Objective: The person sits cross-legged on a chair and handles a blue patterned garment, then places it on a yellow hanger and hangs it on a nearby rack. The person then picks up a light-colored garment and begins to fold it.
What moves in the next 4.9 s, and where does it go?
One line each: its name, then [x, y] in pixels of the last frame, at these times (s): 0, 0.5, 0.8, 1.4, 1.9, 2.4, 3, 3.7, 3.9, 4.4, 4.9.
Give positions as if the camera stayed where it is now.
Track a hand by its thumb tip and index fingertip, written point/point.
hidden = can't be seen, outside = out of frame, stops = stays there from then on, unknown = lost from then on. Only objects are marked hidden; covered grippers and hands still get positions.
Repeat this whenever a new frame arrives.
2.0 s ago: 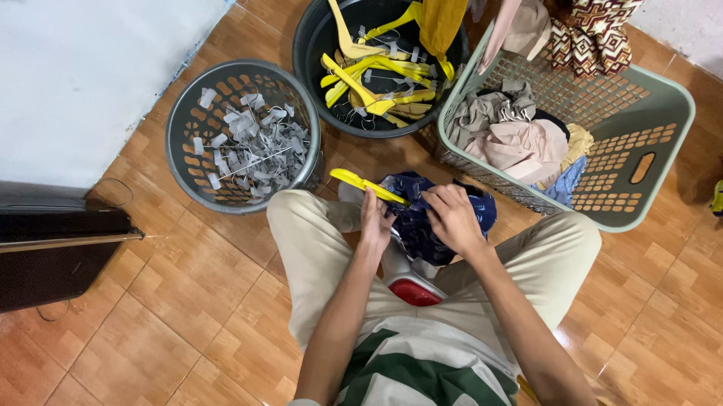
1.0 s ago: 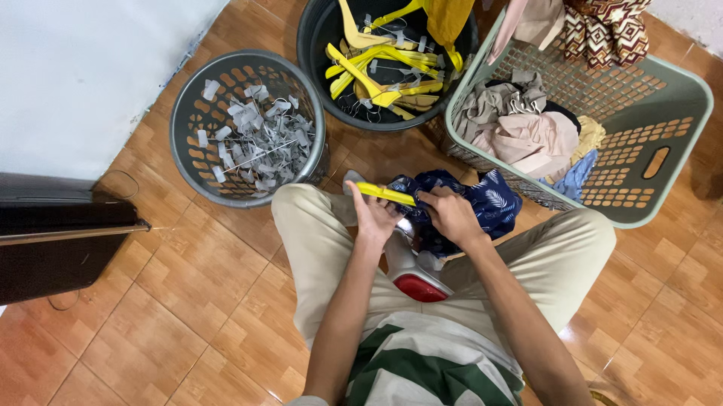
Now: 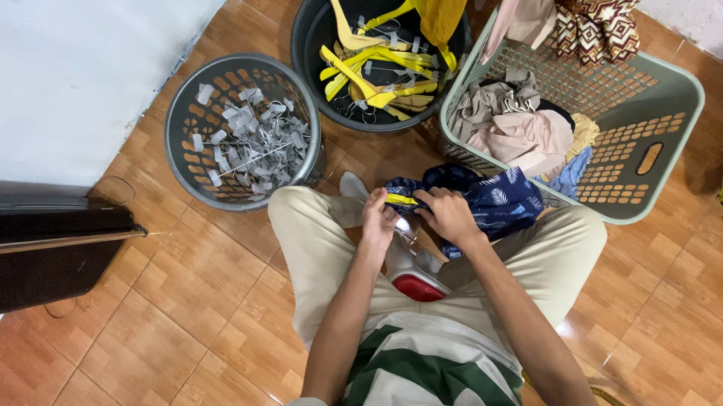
navy blue leaf-patterned shirt: [477, 205] [445, 198] [454, 193] [449, 202] [453, 199] [453, 196] [449, 197] [446, 203] [442, 204] [442, 195] [440, 195]
yellow hanger: [407, 201] [394, 191] [394, 190] [384, 194] [386, 195] [409, 189] hidden hidden hidden hidden hidden
left hand: [384, 191]/[380, 190] [363, 181]/[361, 178] [361, 185]/[360, 179] [364, 185]/[360, 184] [358, 185]/[354, 183] [403, 192]/[392, 172] [425, 189]/[427, 183] [407, 202]/[405, 198] [419, 204]/[417, 204] [414, 198]/[412, 198] [396, 192]/[395, 192]
right hand: [418, 212]/[418, 194] [466, 199]/[481, 176] [472, 205]/[499, 178] [468, 209]/[479, 195] [467, 207]/[476, 195] [473, 208]/[479, 197] [464, 210]/[471, 196] [459, 209]/[467, 195] [457, 210]/[466, 189] [489, 190]/[490, 180] [588, 197]/[573, 197]

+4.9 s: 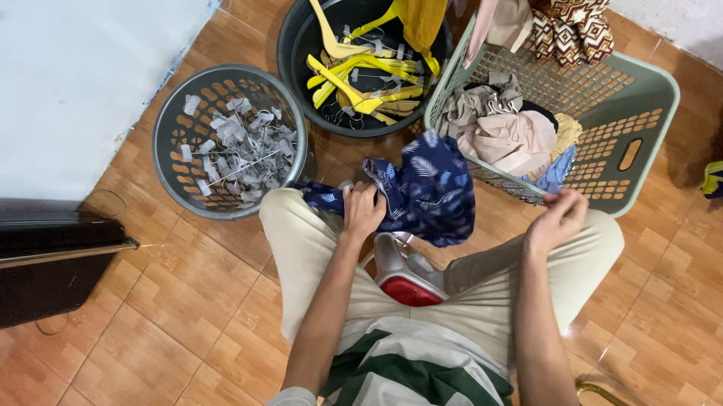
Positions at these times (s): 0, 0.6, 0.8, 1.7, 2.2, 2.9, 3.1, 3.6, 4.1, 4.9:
navy blue leaf-patterned shirt: [424, 194] [448, 199] [429, 209] [420, 210] [440, 194] [465, 175] [472, 179] [500, 137] [478, 92] outside
yellow hanger: hidden [414, 192] [419, 187] [429, 177] [449, 150] [496, 105] [499, 106] [550, 23] outside outside
left hand: [381, 193]/[380, 193] [379, 192]/[377, 191] [378, 188]/[378, 185] [394, 182]/[387, 180] [384, 147]/[376, 129] [456, 143]/[435, 100] [464, 114]/[458, 69] [501, 68]/[495, 58] outside outside
right hand: [566, 189]/[553, 190] [515, 186]/[512, 189] [479, 198]/[504, 175] [434, 184]/[438, 172] [462, 164]/[470, 155] [518, 118]/[530, 109] [510, 111]/[517, 108] outside outside outside

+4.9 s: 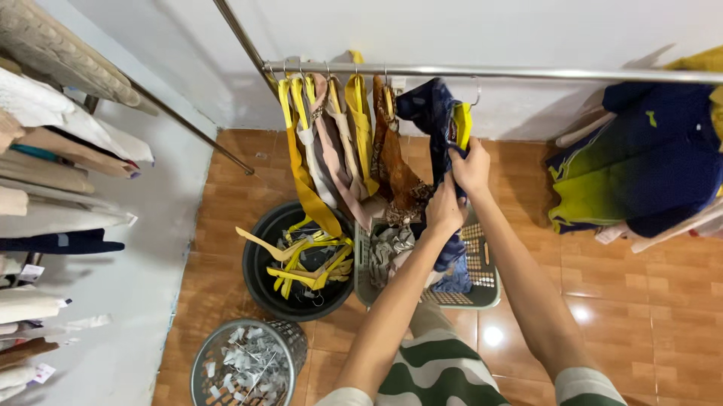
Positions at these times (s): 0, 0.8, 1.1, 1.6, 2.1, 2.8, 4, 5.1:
navy blue leaf-patterned shirt: [441, 141] [443, 166] [432, 153] [412, 151] [478, 189] stops
yellow hanger: [462, 124] [452, 110] [436, 100] [406, 100] [406, 100] hidden hidden hidden
pale pink garment: [400, 265] [400, 265] [400, 265] [400, 265] [400, 265] [400, 265] [400, 265] [439, 320]
left hand: [462, 197]/[451, 171] [460, 180]/[455, 157] [449, 162]/[435, 143] [407, 162]/[402, 154] [404, 242]/[403, 232] [411, 347]/[409, 330] [428, 300]/[426, 296] [427, 306]/[429, 302]
right hand: [451, 148]/[460, 141] [442, 128]/[452, 124] [426, 130]/[437, 114] [408, 141]/[412, 119] [419, 230]/[414, 221] [424, 344]/[418, 333] [468, 299]/[466, 288] [434, 346]/[428, 341]

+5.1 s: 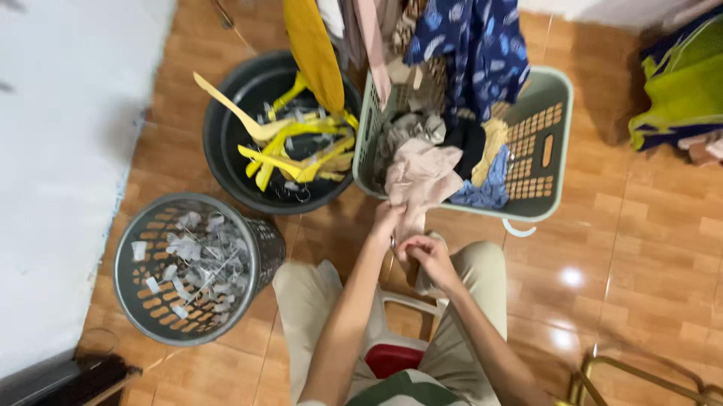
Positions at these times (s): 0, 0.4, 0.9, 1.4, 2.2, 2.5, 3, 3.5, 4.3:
pale pink garment: [420, 180] [417, 206] [377, 224] [378, 227] [384, 246] [392, 244] [407, 239] [416, 245] [420, 230]
left hand: [406, 200]/[409, 196] [402, 259]/[406, 252] [377, 236]/[373, 223] [372, 265]/[354, 248] [381, 252]/[381, 248] [372, 259]/[336, 226] [364, 246]/[361, 240] [374, 248]/[370, 228] [365, 221]/[365, 234]
right hand: [412, 247]/[403, 241] [431, 227]/[425, 212] [398, 269]/[393, 255] [401, 252]/[402, 243] [405, 249]/[407, 234] [429, 226]/[425, 229] [447, 220]/[435, 220] [448, 234]/[434, 230] [476, 232]/[465, 210]

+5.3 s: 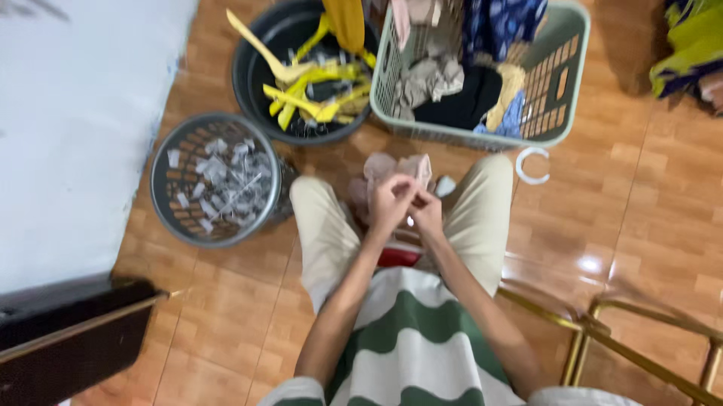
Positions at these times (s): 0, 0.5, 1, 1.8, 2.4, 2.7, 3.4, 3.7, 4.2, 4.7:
left hand: [416, 192]/[412, 188] [384, 183]/[387, 182] [389, 183]/[391, 181] [390, 195]/[389, 193] [398, 198]/[397, 194] [402, 199]/[404, 194] [411, 204]/[410, 198] stops
right hand: [403, 206]/[401, 195] [413, 196]/[414, 186] [405, 187]/[409, 179] [406, 196]/[407, 193] [408, 199]/[410, 197] [416, 198]/[416, 195] [422, 202]/[415, 197] [421, 203]/[415, 202] [416, 204]/[413, 207] [422, 200]/[416, 202]

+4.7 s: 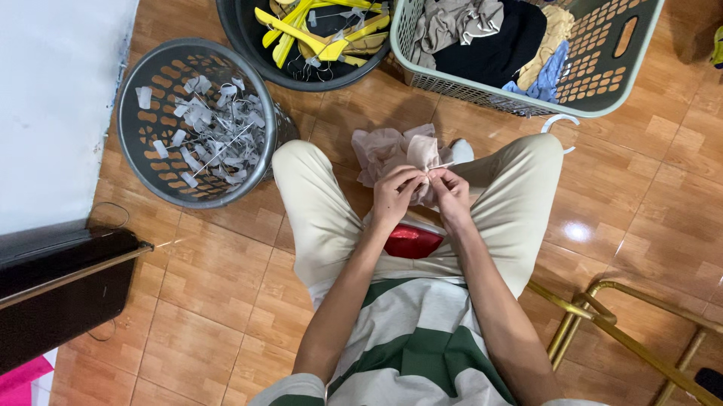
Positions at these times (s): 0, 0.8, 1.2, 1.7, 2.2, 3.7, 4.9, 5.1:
left hand: [420, 176]/[421, 171] [417, 176]/[412, 173] [419, 184]/[419, 178] [412, 176]/[412, 173] [406, 174]/[406, 171] [404, 175]/[405, 171] [410, 182]/[411, 172] [407, 181]/[410, 172]
right hand: [432, 174]/[425, 175] [426, 172]/[420, 174] [438, 166]/[431, 162] [426, 181]/[420, 162] [417, 186]/[417, 168] [415, 180]/[416, 178] [419, 181]/[416, 177] [414, 183]/[412, 181]

